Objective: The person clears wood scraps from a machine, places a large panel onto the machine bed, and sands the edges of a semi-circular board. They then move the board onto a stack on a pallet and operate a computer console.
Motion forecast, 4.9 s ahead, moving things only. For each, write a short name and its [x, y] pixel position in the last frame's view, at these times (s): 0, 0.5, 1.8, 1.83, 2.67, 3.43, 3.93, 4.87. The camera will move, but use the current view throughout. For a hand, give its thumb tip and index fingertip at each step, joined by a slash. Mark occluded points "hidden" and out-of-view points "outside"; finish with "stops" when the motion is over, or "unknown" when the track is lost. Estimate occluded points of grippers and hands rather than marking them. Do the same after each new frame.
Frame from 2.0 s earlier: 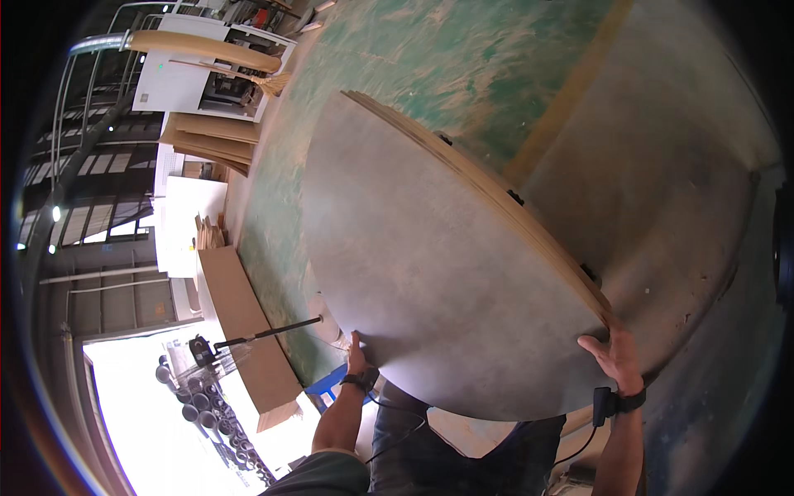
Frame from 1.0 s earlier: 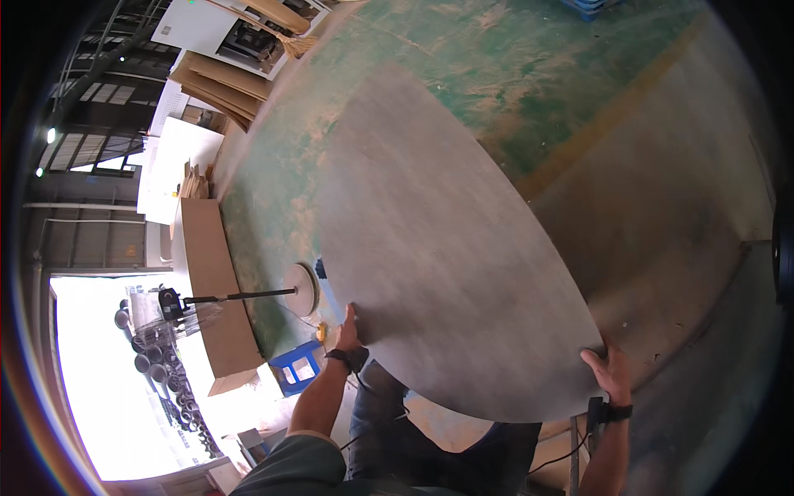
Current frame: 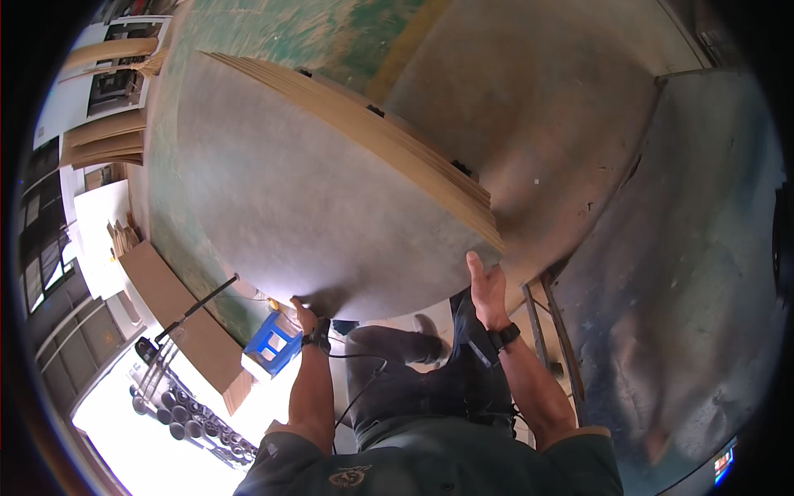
semi-circular grey wooden board: [320, 198] [294, 211] [262, 232] [262, 232] hidden hidden hidden hidden
left hand: [289, 297]/[305, 297] [307, 282]/[324, 285] [365, 409]/[367, 405] [365, 413]/[368, 409] [385, 441]/[389, 435] [400, 434]/[402, 432] [407, 465]/[407, 461] [439, 456]/[437, 453]
right hand: [474, 254]/[479, 250] [478, 232]/[483, 242] [401, 290]/[406, 289] [399, 295]/[401, 293] [333, 318]/[328, 312] [310, 405]/[309, 406] [323, 423]/[319, 421] [396, 474]/[394, 473]

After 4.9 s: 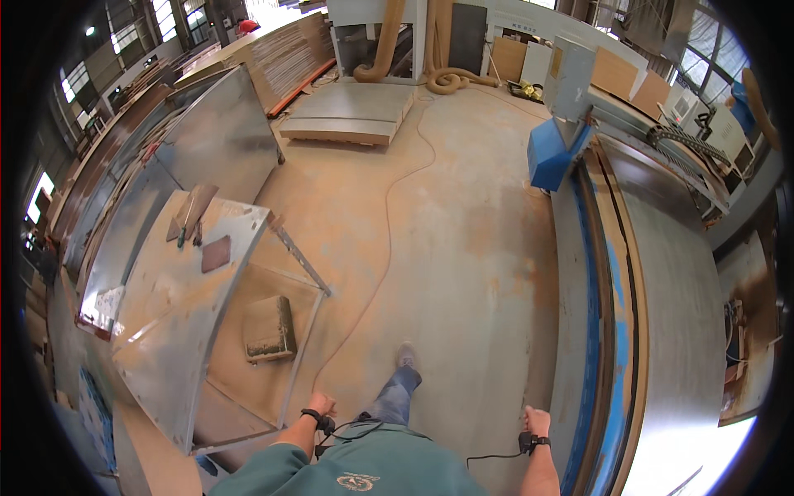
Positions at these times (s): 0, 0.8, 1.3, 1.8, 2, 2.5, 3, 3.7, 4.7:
left hand: [335, 401]/[335, 406] [391, 249]/[387, 257] [398, 214]/[399, 221] [420, 117]/[418, 127] [442, 105]/[437, 112] [424, 119]/[422, 118] [477, 67]/[474, 71] [509, 82]/[509, 83] [580, 91]/[578, 91]
right hand: [527, 416]/[524, 422] [506, 341]/[506, 348] [523, 193]/[521, 197] [510, 190]/[511, 191] [505, 161]/[506, 163] [504, 104]/[504, 109] [511, 131]/[513, 134] [568, 109]/[566, 111] [605, 133]/[604, 136]

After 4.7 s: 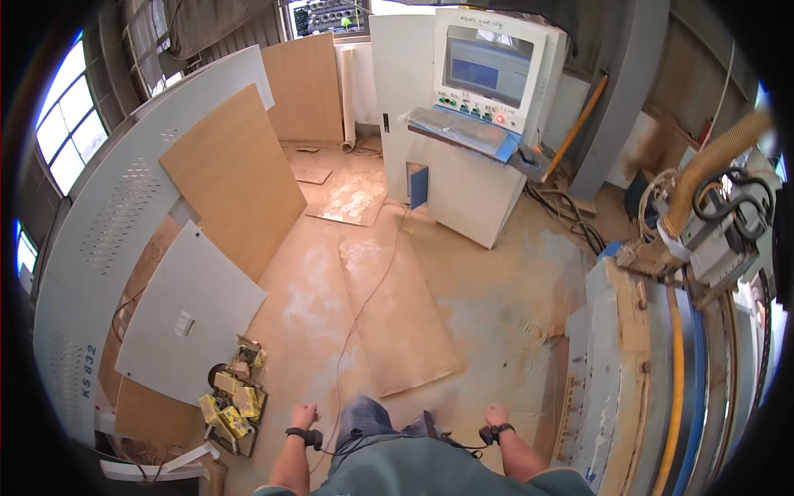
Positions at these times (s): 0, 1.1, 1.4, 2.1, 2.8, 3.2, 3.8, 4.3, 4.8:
plastic-wrapped keyboard: [457, 128] [457, 128] [457, 128] [457, 128] [457, 128] [455, 136] [459, 144] stops
left hand: [313, 406]/[316, 415] [402, 124]/[397, 120] [426, 111]/[420, 103] [442, 109]/[437, 99] [439, 107]/[436, 97] [422, 109]/[422, 110] [452, 124]/[454, 119] stops
right hand: [487, 411]/[489, 411] [498, 159]/[514, 159] [495, 128]/[516, 127] [498, 131]/[522, 129] [495, 125]/[520, 125] [497, 231]/[503, 236] [433, 302]/[431, 308] [447, 286]/[442, 292] [436, 289]/[432, 292]

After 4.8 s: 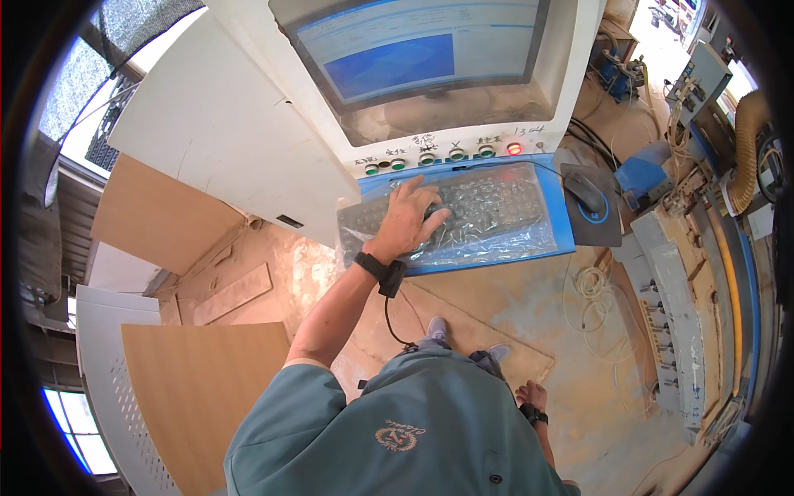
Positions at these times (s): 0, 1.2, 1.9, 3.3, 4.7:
left hand: [443, 215]/[436, 201] [443, 212]/[438, 203] [547, 319]/[557, 303] outside unknown
right hand: [529, 382]/[528, 387] [533, 382]/[529, 387] [539, 385]/[529, 383] outside/[619, 493] outside

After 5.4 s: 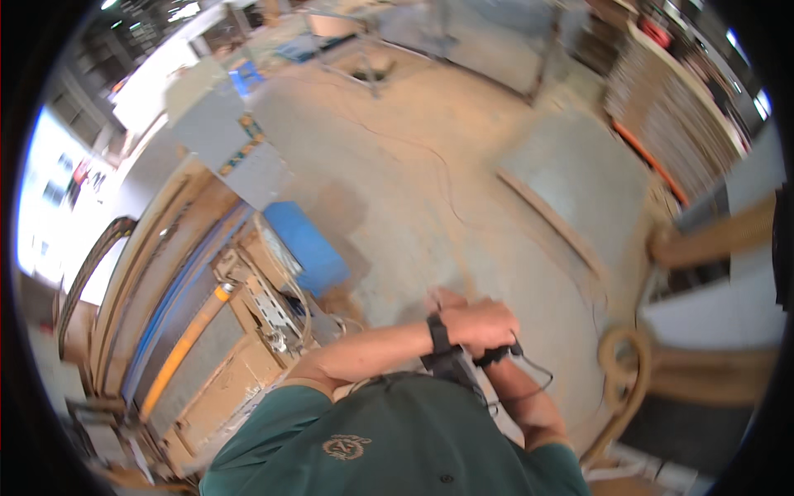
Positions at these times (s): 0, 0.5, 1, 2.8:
left hand: [514, 343]/[506, 335] [443, 110]/[453, 121] [420, 83]/[417, 91] [310, 108]/[312, 108]
right hand: [428, 306]/[429, 301] [434, 203]/[426, 205] [405, 108]/[403, 108] [359, 91]/[361, 96]

